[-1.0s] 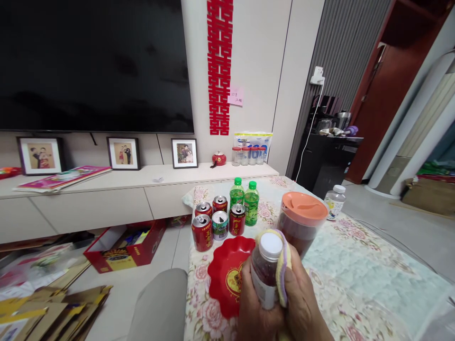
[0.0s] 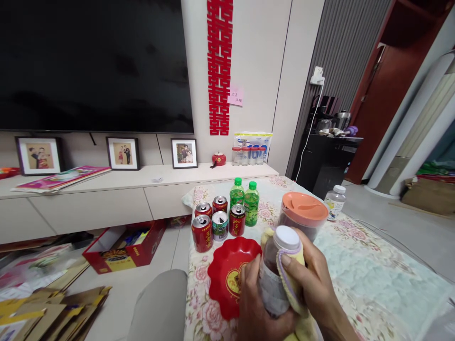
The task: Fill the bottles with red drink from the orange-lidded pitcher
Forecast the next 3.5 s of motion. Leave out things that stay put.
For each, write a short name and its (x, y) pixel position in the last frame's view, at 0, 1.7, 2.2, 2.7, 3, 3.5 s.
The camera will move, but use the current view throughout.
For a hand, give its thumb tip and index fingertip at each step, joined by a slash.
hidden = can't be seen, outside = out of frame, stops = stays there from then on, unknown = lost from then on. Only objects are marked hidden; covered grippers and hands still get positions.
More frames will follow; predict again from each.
clear plastic bottle with white cap: (279, 270) (264, 255) (274, 262) (274, 261) (269, 256) (280, 269)
yellow cloth: (294, 275) (299, 292) (294, 298) (291, 303) (288, 306) (298, 332)
left hand: (287, 297)/(254, 260) (264, 289)/(249, 255) (277, 298)/(256, 261) (277, 299)/(264, 260) (272, 289)/(263, 257) (283, 304)/(274, 262)
right hand: (282, 255)/(275, 238) (276, 296)/(269, 272) unknown

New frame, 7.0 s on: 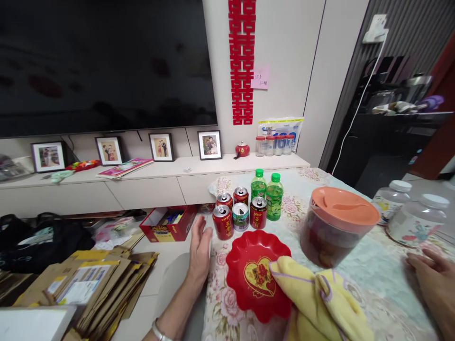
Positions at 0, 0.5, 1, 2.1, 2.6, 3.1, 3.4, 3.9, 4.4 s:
green plastic bottle: (274, 198) (274, 198) (274, 198) (274, 198) (274, 198) (274, 198) (274, 198) (277, 193) (289, 193)
green bottle cap: (276, 177) (276, 177) (276, 177) (276, 177) (276, 177) (276, 177) (276, 177) (281, 173) (339, 166)
red drink can: (223, 222) (225, 221) (230, 220) hidden (236, 220) stops
green and white can: (240, 217) (240, 217) (245, 213) hidden (248, 209) stops
left hand: (208, 224)/(202, 214) (211, 206)/(218, 202) (217, 205)/(222, 200) unknown
right hand: (410, 250)/(420, 250) (405, 249)/(411, 244) (405, 249)/(411, 247) (402, 248)/(407, 250) (407, 252)/(411, 252) unknown

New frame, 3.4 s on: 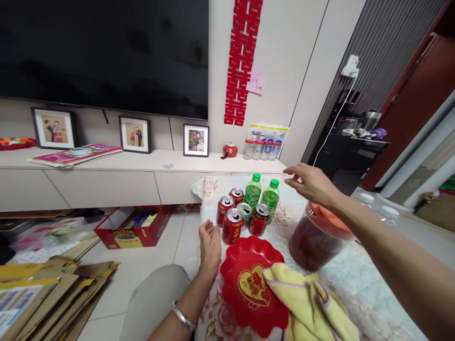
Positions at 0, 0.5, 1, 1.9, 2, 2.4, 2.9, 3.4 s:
yellow cloth: (310, 303) (310, 303) (310, 303) (310, 303) (310, 303) (310, 303) (310, 303) (310, 328)
green plastic bottle: (269, 201) (274, 199) (315, 207) (275, 267) (273, 265) (259, 262) (247, 257) (246, 255)
green bottle cap: (274, 183) (279, 180) (387, 189) (342, 258) (360, 258) (353, 289) (348, 307) (348, 307)
left hand: (216, 225)/(210, 220) (216, 226)/(210, 222) (231, 248)/(222, 230) (261, 276)/(255, 252) (260, 276)/(253, 252) (263, 270)/(242, 248) (257, 268)/(232, 250) (257, 268)/(234, 249)
right hand: (287, 179)/(284, 175) (274, 183)/(277, 180) (368, 193)/(360, 180) (328, 260)/(315, 239) (344, 259)/(330, 236) (347, 275)/(341, 281) (340, 280)/(329, 275) (317, 298)/(308, 284)

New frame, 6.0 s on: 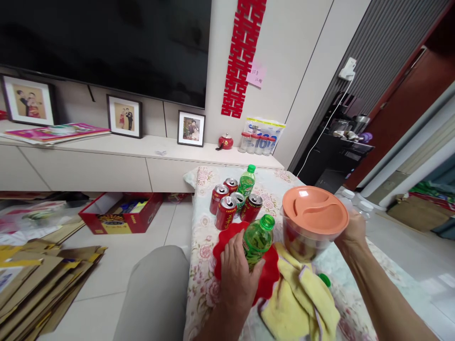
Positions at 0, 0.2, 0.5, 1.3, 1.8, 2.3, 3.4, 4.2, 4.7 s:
orange-lidded pitcher: hidden (312, 222) (311, 222) (311, 219) (310, 218) (310, 217) (309, 213) stops

